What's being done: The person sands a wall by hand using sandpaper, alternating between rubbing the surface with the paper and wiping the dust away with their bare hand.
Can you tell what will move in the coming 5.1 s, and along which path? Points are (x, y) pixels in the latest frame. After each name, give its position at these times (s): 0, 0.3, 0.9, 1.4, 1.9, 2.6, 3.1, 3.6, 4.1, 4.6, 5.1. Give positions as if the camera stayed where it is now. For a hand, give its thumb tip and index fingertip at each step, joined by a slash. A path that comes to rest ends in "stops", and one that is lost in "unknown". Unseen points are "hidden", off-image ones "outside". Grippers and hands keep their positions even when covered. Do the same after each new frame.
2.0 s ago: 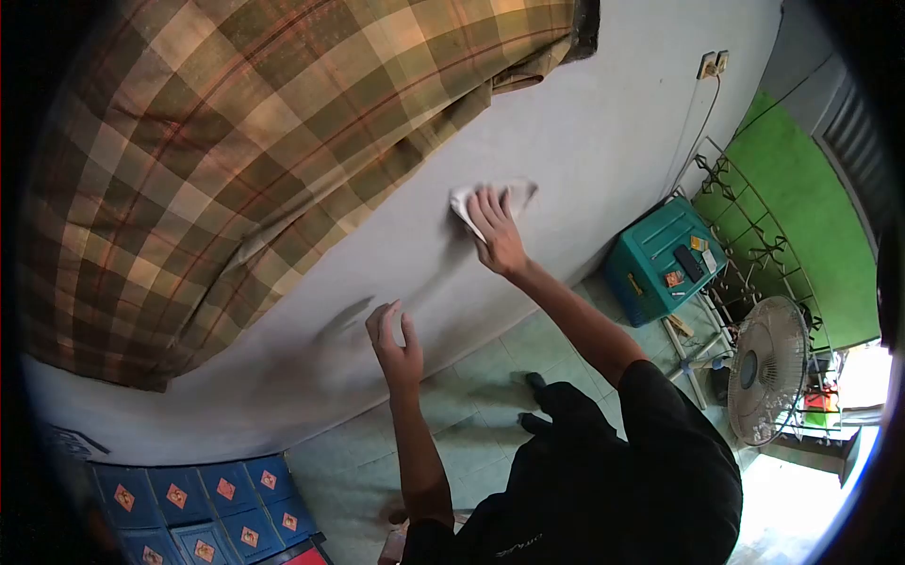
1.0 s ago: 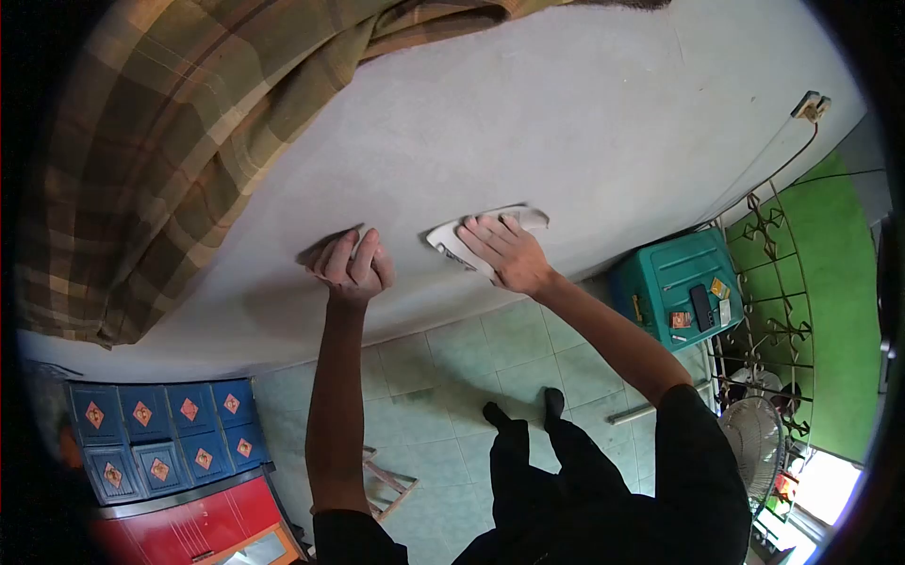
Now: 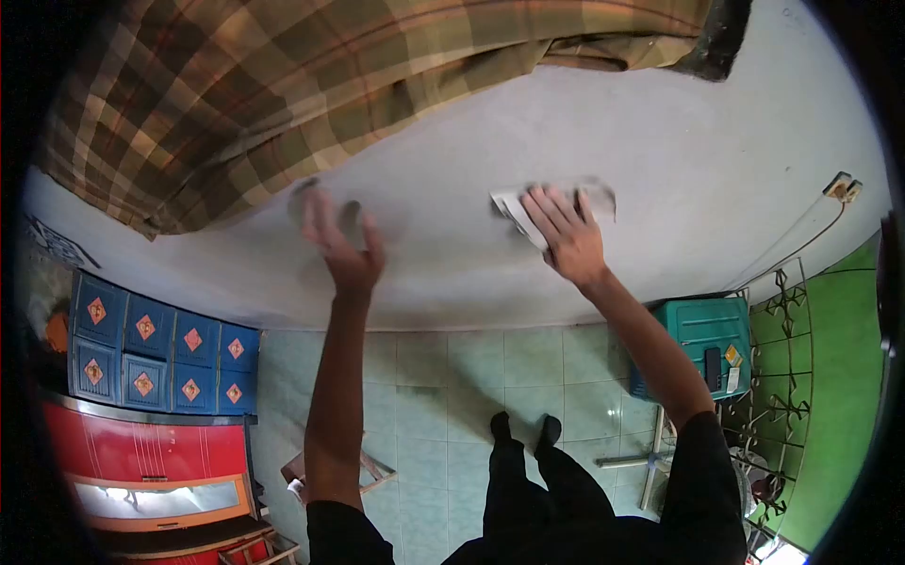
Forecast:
folded sheet of sandpaper: (549, 212) (543, 219) (509, 228) (459, 234) (441, 251) (495, 291) (482, 295) (511, 302) (530, 308) (515, 306) (507, 309)
left hand: (370, 214)/(323, 190) (368, 228)/(291, 212) (384, 226)/(304, 210) (316, 255)/(255, 223) (321, 254)/(260, 221) (322, 253)/(256, 230) (309, 248)/(254, 227) (312, 249)/(260, 226) (451, 273)/(436, 250) (448, 281)/(443, 254) (447, 280)/(448, 256)
right hand: (551, 235)/(526, 191) (545, 238)/(516, 204) (512, 254)/(480, 223) (455, 251)/(437, 223) (428, 263)/(428, 239) (521, 272)/(517, 259) (510, 293)/(507, 277) (533, 299)/(533, 285) (547, 298)/(547, 287) (535, 302)/(540, 289) (530, 298)/(531, 286)

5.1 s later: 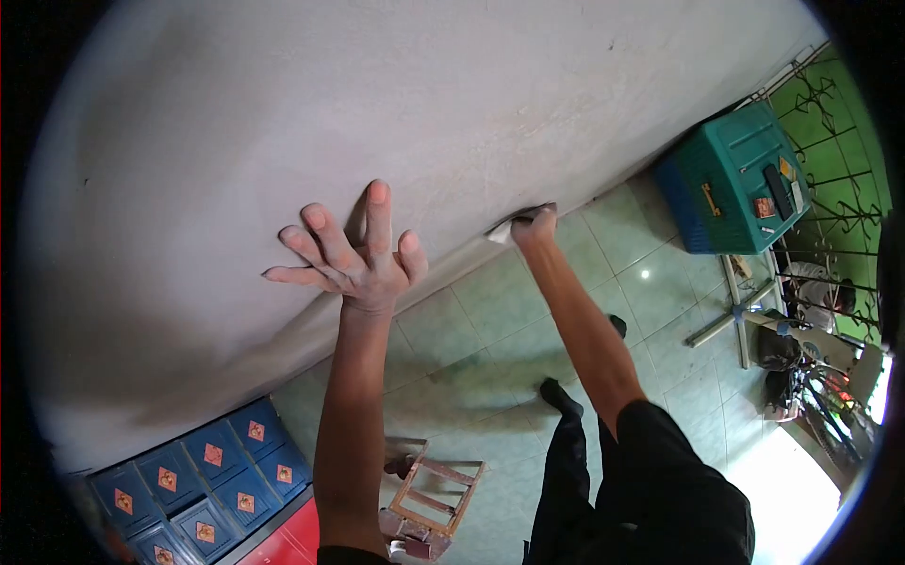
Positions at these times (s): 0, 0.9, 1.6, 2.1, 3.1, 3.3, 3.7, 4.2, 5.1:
folded sheet of sandpaper: (520, 222) (508, 224) (503, 232) (501, 233) (490, 232) (488, 235) (509, 221) (524, 209) (544, 189)
right hand: (546, 189)/(536, 172) (535, 201)/(530, 179) (524, 210)/(518, 196) (521, 206)/(516, 191) (509, 209)/(501, 196) (518, 208)/(509, 192) (531, 202)/(529, 181) (553, 202)/(547, 179) (571, 173)/(553, 155)

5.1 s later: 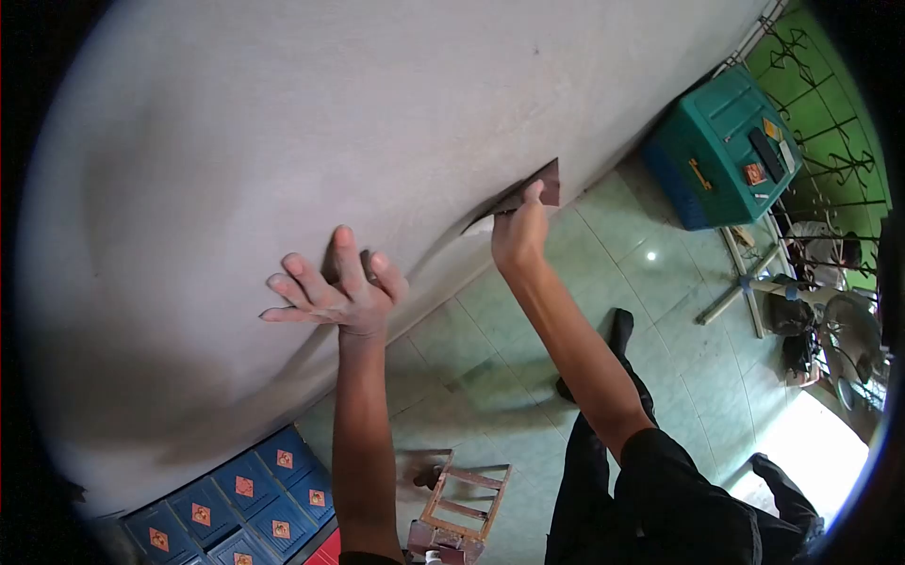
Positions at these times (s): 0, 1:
folded sheet of sandpaper: (519, 195) (555, 177)
right hand: (543, 175)/(524, 159) (576, 159)/(557, 150)

